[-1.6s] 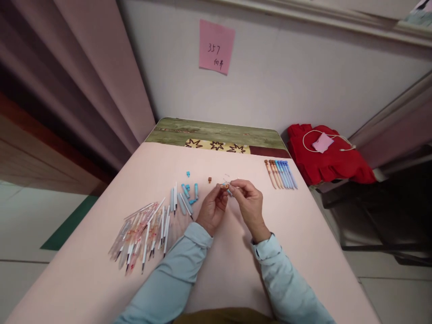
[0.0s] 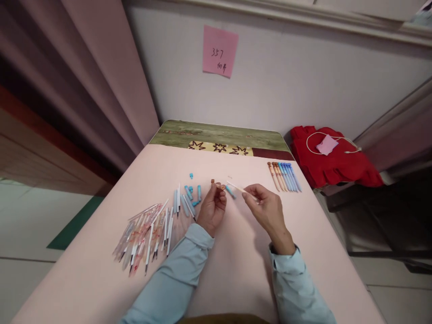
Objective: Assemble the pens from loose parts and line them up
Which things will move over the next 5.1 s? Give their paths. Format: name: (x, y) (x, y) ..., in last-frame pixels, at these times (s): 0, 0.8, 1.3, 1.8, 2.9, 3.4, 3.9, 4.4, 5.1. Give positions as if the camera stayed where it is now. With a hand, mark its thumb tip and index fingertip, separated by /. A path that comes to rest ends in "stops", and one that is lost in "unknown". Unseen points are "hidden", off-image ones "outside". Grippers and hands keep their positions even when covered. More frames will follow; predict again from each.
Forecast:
peach pen barrel: (242, 191) (242, 198) (237, 198) (236, 198) (231, 194) (230, 194) (227, 193) (230, 195) (226, 194)
left hand: (215, 184)/(217, 182) (218, 185)/(219, 183) (217, 184)/(218, 183) (218, 183)/(218, 184) (226, 187)/(225, 188) (222, 184)/(221, 185) stops
right hand: (246, 195)/(246, 196) (244, 200)/(242, 199) (237, 198)/(236, 198) (236, 199)/(236, 199) (236, 195)/(234, 198) (235, 198)/(237, 191) (234, 194)/(232, 206) (232, 198)/(234, 202) (231, 197)/(230, 206)

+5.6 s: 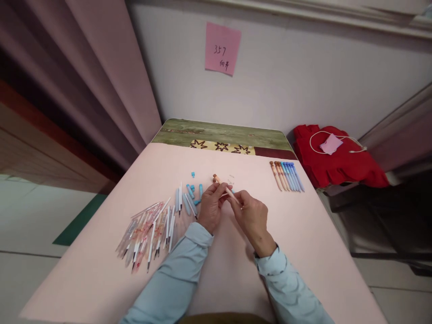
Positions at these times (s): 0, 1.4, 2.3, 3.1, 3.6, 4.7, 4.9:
peach pen barrel: (231, 194) (225, 194) (225, 193) (227, 194) (242, 197) (226, 202) (228, 204)
brown pen upper section: (217, 178) (217, 184) (214, 177) (221, 179) (243, 183) (221, 183) (224, 188)
left hand: (224, 184)/(226, 185) (216, 181)/(217, 181) (223, 183)/(222, 187) (228, 186)/(226, 190) (233, 212)/(230, 212) (217, 173)/(219, 172) (218, 175)/(220, 174)
right hand: (231, 197)/(235, 199) (229, 200)/(226, 208) (230, 201)/(231, 204) (227, 204)/(228, 203) (242, 207)/(240, 210) (231, 216)/(231, 221) (232, 217)/(232, 222)

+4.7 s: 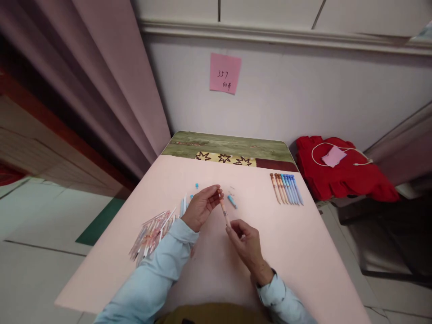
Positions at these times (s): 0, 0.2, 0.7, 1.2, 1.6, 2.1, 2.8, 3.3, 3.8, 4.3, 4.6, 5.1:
peach pen barrel: (225, 215) (227, 216) (224, 223) (227, 221) (242, 207) (272, 186) (272, 184) (273, 183) (273, 183) (275, 189) stops
brown pen upper section: (221, 197) (223, 201) (221, 208) (225, 207) (240, 194) (270, 178) stops
brown pen topper: (219, 190) (222, 193) (220, 202) (224, 201) (239, 186) (270, 173) stops
left hand: (217, 188)/(219, 186) (218, 189)/(220, 189) (220, 197)/(218, 199) (226, 198)/(223, 199) (220, 203)/(222, 206) (234, 250)/(233, 255) (235, 250)/(233, 255) (235, 250)/(234, 256) (234, 250)/(234, 256) (234, 250)/(234, 255) (233, 252)/(234, 256) (234, 258)/(235, 260)
right hand: (229, 228)/(229, 232) (230, 229)/(230, 234) (226, 235)/(225, 239) (230, 234)/(231, 232) (246, 223)/(246, 220) (276, 198)/(276, 198) (276, 193)/(276, 194) (277, 192)/(278, 193) (276, 192)/(279, 192) (254, 211)/(253, 217) (252, 215)/(250, 219) (251, 217)/(250, 221)

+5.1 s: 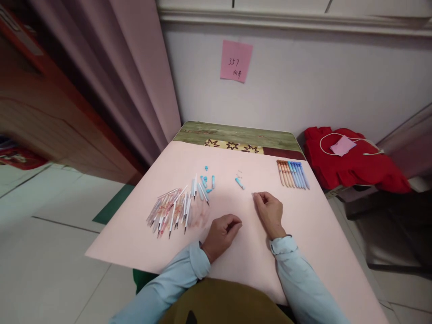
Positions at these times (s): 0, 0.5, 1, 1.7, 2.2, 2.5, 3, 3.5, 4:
light blue pen barrel: (192, 187) (192, 187) (192, 187) (192, 187) (203, 189) (210, 191) (225, 194) (237, 198) (249, 192)
left hand: (241, 226)/(242, 228) (229, 207)/(228, 208) (196, 196)/(197, 198) (188, 184)/(188, 185) (197, 186)/(189, 186) (197, 186)/(191, 187) (225, 187)/(223, 191) (239, 197)/(236, 198) (199, 188)/(197, 189)
right hand: (257, 194)/(256, 200) (258, 193)/(256, 199) (259, 194)/(257, 199) (257, 195)/(257, 200) (257, 195)/(256, 201) (258, 195)/(256, 200) (246, 202)/(244, 201) (242, 205)/(240, 204) (251, 197)/(247, 198)

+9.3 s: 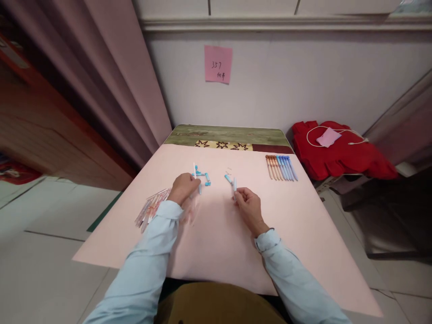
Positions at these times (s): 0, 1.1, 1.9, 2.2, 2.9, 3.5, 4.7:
light blue pen barrel: (234, 187) (224, 191) (227, 188) (226, 190) (225, 192) (225, 191) (245, 180)
white pen refill: (196, 176) (212, 169) (213, 168) (215, 170) (218, 171) (222, 181) (241, 175)
left hand: (200, 184)/(197, 186) (219, 176)/(218, 178) (221, 175)/(219, 177) (222, 178)/(219, 181) stops
right hand: (235, 193)/(234, 194) (227, 196)/(226, 197) (229, 194)/(228, 196) (228, 195)/(226, 195) (227, 197)/(226, 196) (228, 197)/(226, 196) (252, 185)/(251, 186)

